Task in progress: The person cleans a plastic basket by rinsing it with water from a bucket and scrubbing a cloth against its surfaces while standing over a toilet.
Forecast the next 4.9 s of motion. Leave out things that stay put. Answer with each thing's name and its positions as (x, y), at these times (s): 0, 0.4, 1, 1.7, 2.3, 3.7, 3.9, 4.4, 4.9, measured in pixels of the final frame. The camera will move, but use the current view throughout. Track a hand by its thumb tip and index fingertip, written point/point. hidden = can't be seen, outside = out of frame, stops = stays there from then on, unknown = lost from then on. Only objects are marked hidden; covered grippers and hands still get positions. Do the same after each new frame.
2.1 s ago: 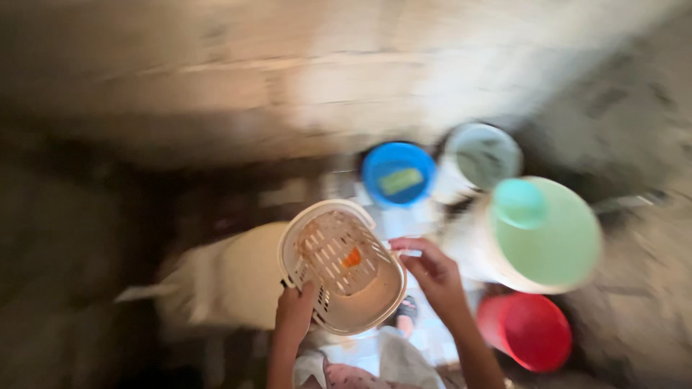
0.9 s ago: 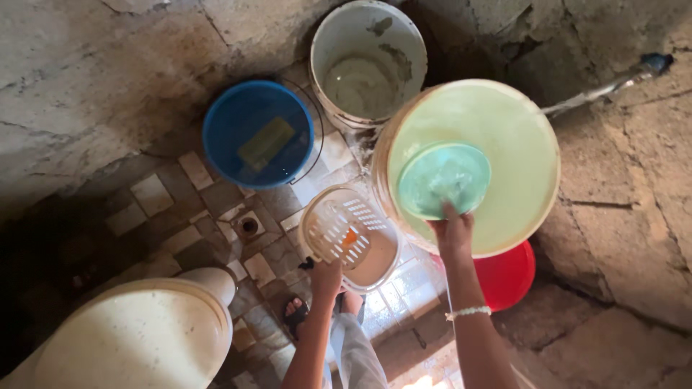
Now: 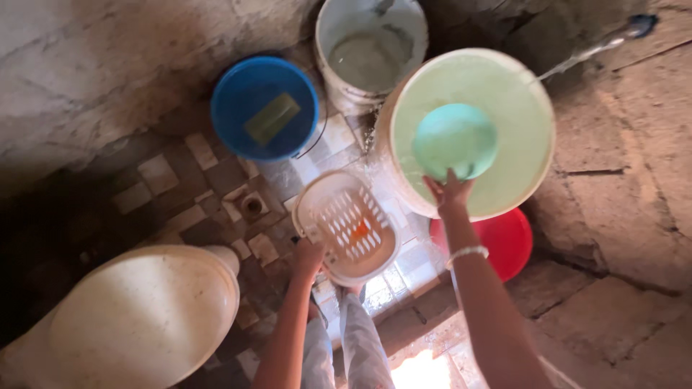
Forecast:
white perforated plastic basket: (345, 228) (338, 215) (354, 205) (350, 214) (291, 240) (22, 371) outside outside outside
mint green water dipper: (455, 143) (431, 140) (393, 172) hidden hidden hidden hidden hidden hidden
black scrubbing cloth: (297, 237) (289, 237) (308, 222) (309, 254) (311, 315) outside outside outside outside
left hand: (322, 244)/(322, 243) (320, 240)/(314, 238) (334, 222)/(330, 226) (325, 246)/(308, 242) (281, 291)/(285, 281) outside outside outside outside
right hand: (447, 170)/(468, 168) (435, 163)/(432, 159) (396, 178)/(386, 173) (345, 270)/(316, 259) (313, 331)/(320, 290) outside outside outside outside

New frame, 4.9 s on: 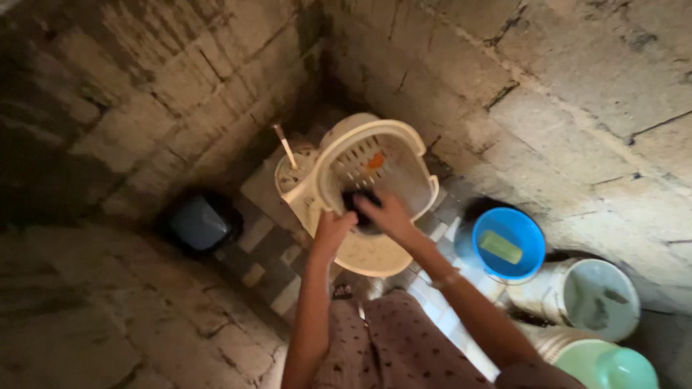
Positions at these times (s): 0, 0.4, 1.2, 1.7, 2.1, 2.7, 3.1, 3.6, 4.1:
white perforated plastic basket: (375, 176) (384, 184) (413, 186) (401, 205) (396, 204) (403, 209) (408, 213) (396, 206) (397, 217)
black scrubbing cloth: (362, 209) (361, 191) (390, 163) (368, 214) (363, 210) (370, 195) (384, 201) (358, 197) (357, 214)
left hand: (354, 221)/(353, 212) (346, 195)/(349, 193) (387, 217)/(386, 204) (381, 234)/(381, 225) (382, 234)/(381, 228) (381, 235)/(363, 205) (404, 241)/(346, 189) (366, 216)/(366, 214) (366, 222)/(357, 209)
right hand: (356, 204)/(357, 197) (360, 196)/(362, 184) (394, 181)/(395, 161) (374, 223)/(366, 209) (365, 206)/(370, 194) (363, 188)/(371, 170) (367, 189)/(360, 175) (358, 202)/(366, 194) (361, 219)/(361, 212)

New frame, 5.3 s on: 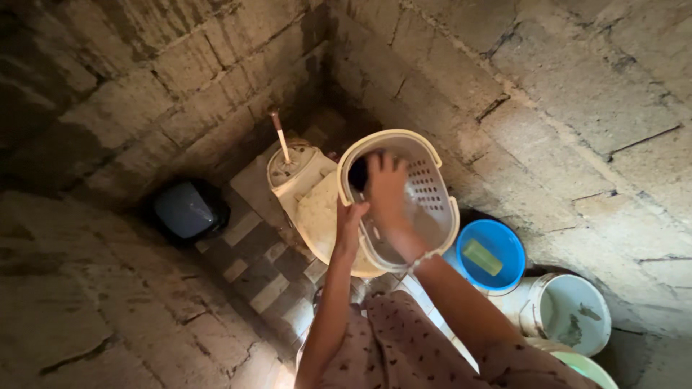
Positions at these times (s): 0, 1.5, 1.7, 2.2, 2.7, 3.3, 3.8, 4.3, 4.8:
white perforated plastic basket: (397, 200) (386, 203) (405, 202) (408, 207) (405, 201) (385, 210) (394, 199) (397, 205) (394, 200)
black scrubbing cloth: (361, 173) (375, 234) (373, 181) (378, 182) (373, 185) (353, 195) (349, 179) (361, 189) (356, 188)
left hand: (359, 203)/(359, 192) (346, 203)/(345, 192) (365, 202)/(363, 187) (367, 199)/(369, 192) (361, 199)/(364, 189) (338, 201)/(348, 193) (339, 202)/(357, 199) (352, 212)/(354, 200) (357, 209)/(343, 195)
right hand: (375, 180)/(372, 157) (381, 231)/(375, 228) (386, 179)/(379, 170) (387, 186)/(381, 177) (375, 175)/(381, 177) (351, 193)/(357, 179) (348, 176)/(354, 167) (359, 186)/(365, 174) (353, 184)/(358, 173)

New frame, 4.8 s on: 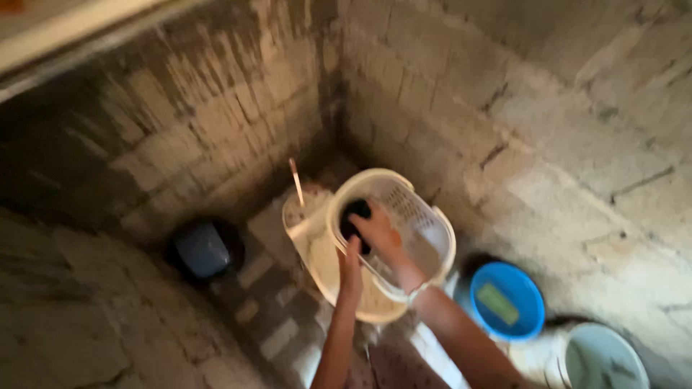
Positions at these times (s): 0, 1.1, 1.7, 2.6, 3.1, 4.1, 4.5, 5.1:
white perforated plastic basket: (391, 233) (368, 234) (376, 241) (402, 241) (378, 249) (366, 217) (379, 208) (401, 215)
black scrubbing cloth: (356, 221) (339, 236) (342, 231) (374, 208) (355, 271) (348, 244) (342, 237) (363, 236)
left hand: (356, 241)/(345, 229) (328, 235)/(328, 225) (338, 246)/(330, 235) (370, 247)/(349, 220) (345, 228)/(329, 204) (331, 245)/(309, 217) (331, 234)/(336, 226) (359, 231)/(349, 209)
right hand: (352, 217)/(357, 208) (333, 234)/(329, 230) (335, 223)/(336, 215) (375, 196)/(386, 192) (349, 254)/(347, 241) (348, 260)/(339, 249) (337, 227)/(331, 223) (360, 220)/(353, 221)

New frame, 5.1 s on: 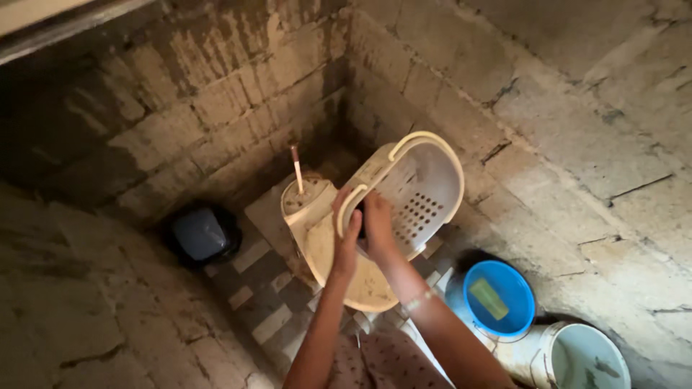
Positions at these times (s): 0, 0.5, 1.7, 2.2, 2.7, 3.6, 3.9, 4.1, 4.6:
white perforated plastic basket: (401, 198) (395, 204) (377, 203) (393, 215) (400, 217) (390, 189) (381, 192) (403, 196) (411, 213)
black scrubbing cloth: (361, 218) (358, 226) (356, 234) (354, 205) (359, 197) (359, 231) (347, 228) (363, 215) (367, 236)
left hand: (357, 213)/(348, 190) (354, 206)/(345, 184) (344, 223)/(351, 214) (347, 225)/(352, 213) (353, 216)/(362, 210) (352, 211)/(341, 190) (338, 207)/(345, 200) (353, 202)/(356, 193) (370, 205)/(370, 189)
right hand: (358, 202)/(352, 203) (346, 217)/(352, 211) (345, 245)/(350, 223) (355, 198)/(354, 195) (358, 191)/(356, 188) (347, 246)/(355, 225) (346, 225)/(351, 223) (362, 194)/(357, 192) (361, 210)/(358, 204)

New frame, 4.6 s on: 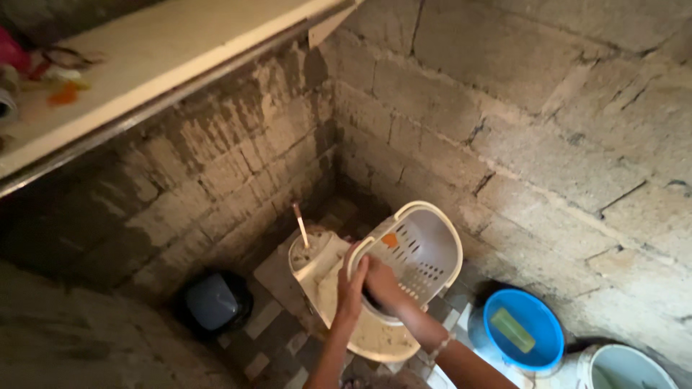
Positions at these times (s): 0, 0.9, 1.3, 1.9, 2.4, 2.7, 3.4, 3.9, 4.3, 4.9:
white perforated plastic basket: (405, 260) (396, 262) (394, 247) (398, 259) (398, 260) (397, 258) (409, 271) (413, 285) (401, 256) (409, 269)
black scrubbing cloth: (370, 290) (383, 298) (361, 260) (363, 274) (364, 279) (389, 238) (379, 309) (418, 315) (383, 292) (379, 250)
left hand: (365, 259)/(363, 244) (352, 267)/(350, 258) (360, 280)/(359, 270) (360, 282)/(353, 255) (359, 287)/(352, 258) (361, 282)/(348, 251) (355, 279)/(358, 272) (351, 278)/(354, 275) (364, 278)/(369, 275) (370, 279)/(356, 242)
right hand: (360, 265)/(356, 260) (387, 305)/(379, 296) (361, 271)/(355, 252) (364, 281)/(355, 268) (366, 278)/(355, 268) (383, 247)/(375, 240) (369, 299)/(371, 299) (449, 346)/(404, 300) (386, 311)/(382, 274) (397, 258)/(386, 243)

